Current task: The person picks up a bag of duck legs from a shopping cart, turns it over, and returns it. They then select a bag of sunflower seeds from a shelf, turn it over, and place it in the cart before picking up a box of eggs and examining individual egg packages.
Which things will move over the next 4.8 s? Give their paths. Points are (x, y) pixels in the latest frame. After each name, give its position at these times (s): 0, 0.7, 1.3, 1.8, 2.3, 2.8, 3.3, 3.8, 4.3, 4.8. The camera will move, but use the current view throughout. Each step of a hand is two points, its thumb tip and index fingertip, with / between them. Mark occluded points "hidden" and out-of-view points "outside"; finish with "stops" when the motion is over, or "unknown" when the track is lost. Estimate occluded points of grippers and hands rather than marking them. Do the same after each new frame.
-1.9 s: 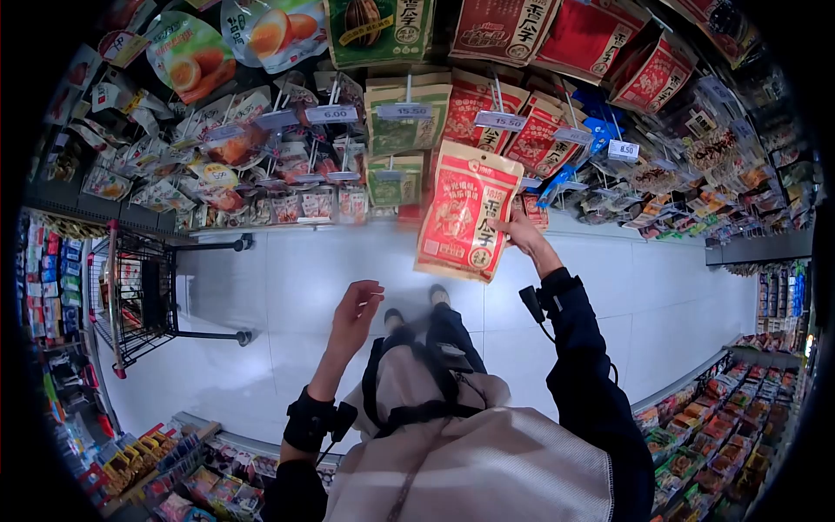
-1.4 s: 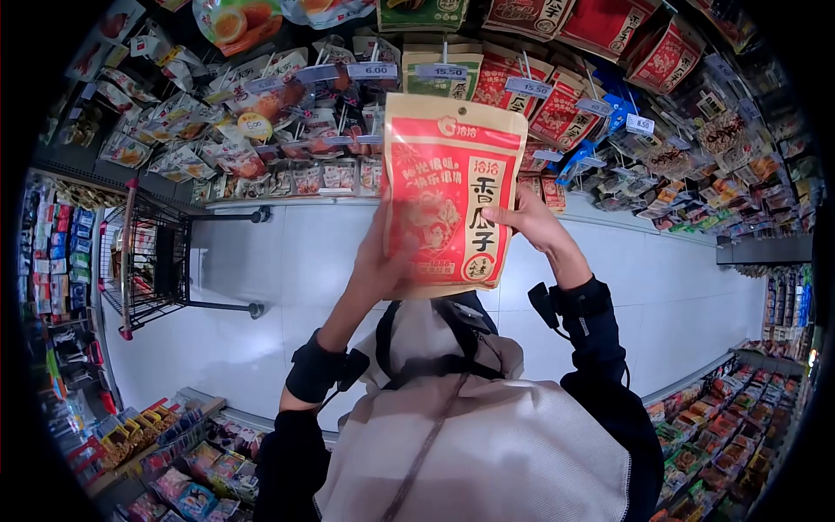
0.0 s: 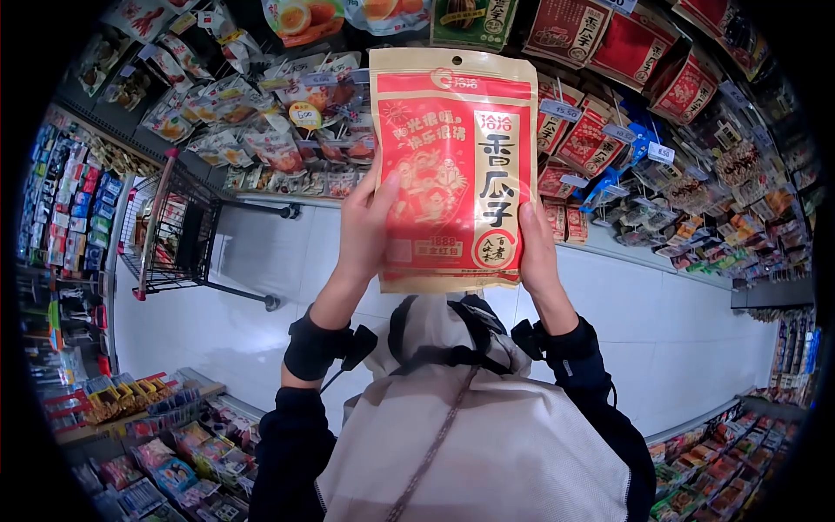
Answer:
red and tan sunflower seed bag: (453, 172) (458, 169) (481, 78) (409, 73) (414, 84) (428, 87) (419, 156) (431, 273) (420, 350) (274, 402)
left hand: (394, 176)/(391, 148) (385, 190)/(382, 157) (408, 181)/(405, 162) (344, 202)/(333, 167) (353, 217)/(343, 177) (364, 216)/(352, 175) (367, 260)/(358, 221) (349, 341)/(335, 300) (340, 419)/(340, 393) (255, 460)/(261, 449)
right hand: (526, 201)/(511, 176) (533, 216)/(511, 200) (459, 235)/(578, 138) (486, 150)/(481, 110) (492, 162)/(489, 118) (502, 165)/(502, 125) (468, 246)/(461, 191) (492, 284)/(475, 246) (475, 345)/(450, 311) (314, 404)/(296, 376)

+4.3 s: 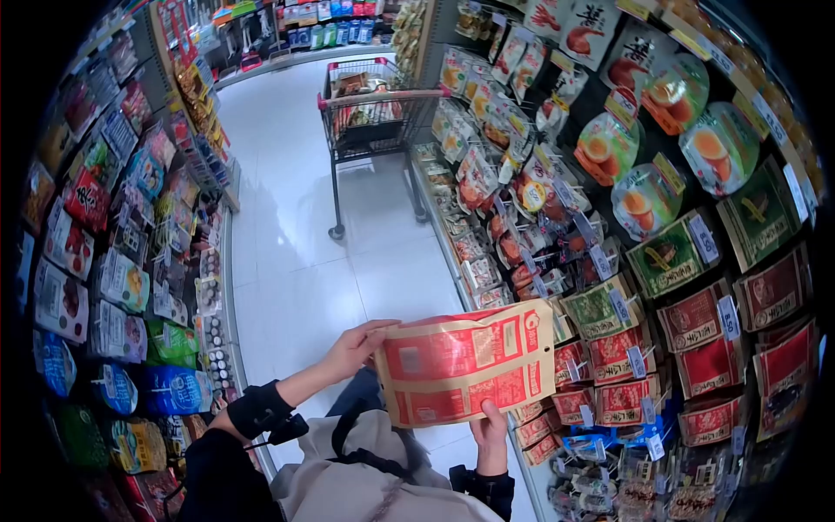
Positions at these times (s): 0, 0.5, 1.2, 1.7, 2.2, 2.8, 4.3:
red and tan sunflower seed bag: (467, 365) (349, 277) (272, 203) (302, 124) (335, 94) (388, 60) (364, 85)
shopping cart with pink corners: (369, 112) (369, 112) (369, 112) (369, 112) (369, 112) (369, 112) (357, 99)
left hand: (383, 332)/(397, 323) (257, 263)/(269, 267) (207, 202)/(212, 206) (241, 109)/(247, 116) (276, 69)/(287, 75) (319, 79)/(315, 78) (328, 86)/(325, 80)
right hand: (486, 402)/(489, 374) (359, 305)/(366, 281) (272, 195)/(279, 195) (301, 123)/(311, 116) (336, 99)/(346, 98) (369, 49)/(380, 54) (366, 75)/(373, 72)

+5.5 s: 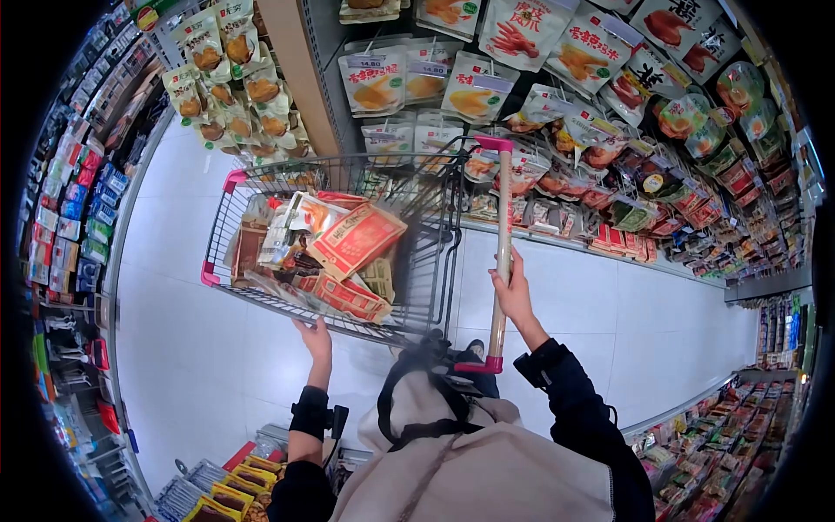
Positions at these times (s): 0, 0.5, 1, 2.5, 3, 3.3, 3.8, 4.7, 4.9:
shopping cart with pink corners: (352, 248) (345, 247) (324, 242) (296, 246) stops
left hand: (318, 317)/(291, 315) (306, 317)/(282, 315) (281, 315)/(270, 309) (509, 285)/(500, 259) (523, 298)/(514, 280) (499, 284)/(492, 270) (481, 242)/(477, 229) (471, 231)/(468, 229) (465, 234)/(463, 232)
right hand: (494, 273)/(512, 248) (477, 269)/(493, 242) (442, 264)/(463, 236) (565, 296)/(568, 285) (564, 318)/(563, 313) (549, 305)/(547, 299) (524, 269)/(521, 269) (483, 231)/(480, 226) (472, 219)/(470, 212)

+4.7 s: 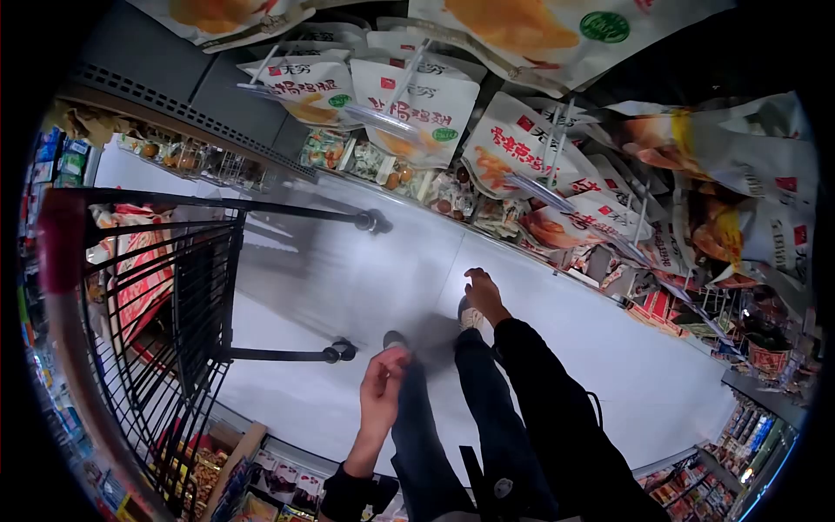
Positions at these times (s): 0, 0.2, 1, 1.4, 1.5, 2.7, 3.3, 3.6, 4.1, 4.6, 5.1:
green-edged box of packaged eggs: (454, 196) (454, 196) (454, 196) (454, 196) (454, 196) (454, 196) (450, 189) (450, 189) (447, 201) (445, 271) (470, 401)
wrapped brown egg: hidden hidden (449, 206) (441, 199) (439, 203) (414, 297) (407, 313) (403, 317) (411, 315) (414, 340) (428, 423)
left hand: (397, 366)/(398, 352) (404, 333)/(405, 321) (420, 294)/(421, 287) (417, 295)/(419, 287) (417, 295)/(419, 289) (410, 285)/(408, 275) (404, 302)/(398, 288) (399, 305)/(394, 293) (405, 303)/(399, 289) (409, 333)/(400, 313) (447, 448)/(431, 416)
right hand: (468, 285)/(466, 273) (461, 247)/(462, 232) (447, 210)/(450, 197) (438, 204)/(440, 189) (437, 208)/(436, 193) (417, 309)/(413, 286) (460, 214)/(447, 213) (458, 212)/(450, 210) (447, 235)/(447, 222) (460, 317)/(455, 305) (497, 433)/(492, 411)

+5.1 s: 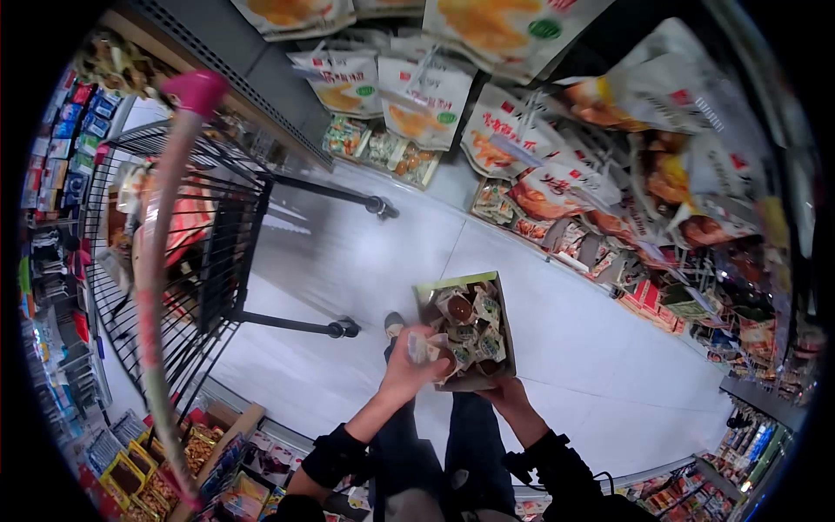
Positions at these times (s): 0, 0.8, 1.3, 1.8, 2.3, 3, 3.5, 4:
green-edged box of packaged eggs: (466, 331) (600, 521) outside outside outside outside outside outside
wrapped brown egg: (428, 352) outside outside outside outside stops
wrapped brown egg: (458, 307) (458, 307) (458, 307) (458, 307) (512, 321) (519, 392) (403, 385) (114, 292)
left hand: (444, 363)/(431, 332) outside unknown
right hand: (491, 375)/(486, 358) (607, 514)/(601, 490) outside/(632, 496) outside/(627, 514) outside/(622, 511) outside/(632, 513) outside/(625, 517) outside

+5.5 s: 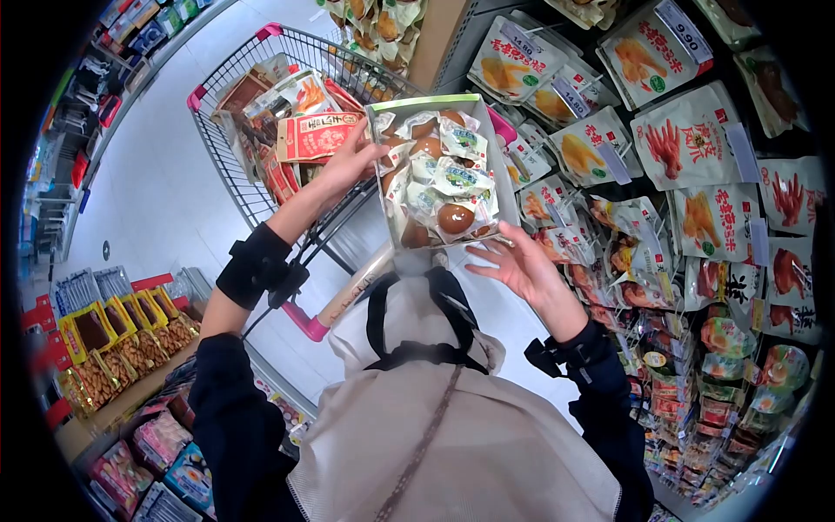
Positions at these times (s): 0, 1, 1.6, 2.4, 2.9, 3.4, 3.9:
green-edged box of packaged eggs: (437, 174) (433, 170) (393, 204) (395, 208) (389, 206) (373, 200) (373, 200)
wrapped brown egg: (463, 142) (463, 142) (463, 142) (407, 167) (418, 171) (434, 223) (440, 206)
left hand: (386, 149)/(366, 123) (378, 164)/(385, 152) (337, 222)/(323, 189) (337, 222)/(319, 191) (325, 210)/(306, 168) (418, 258)/(421, 208) (426, 264)/(408, 196)
right hand: (505, 225)/(488, 223) (500, 184)/(487, 155) (463, 210)/(456, 175) (416, 163)/(404, 139) (428, 183)/(411, 157) (448, 241)/(433, 247) (461, 223)/(453, 206)

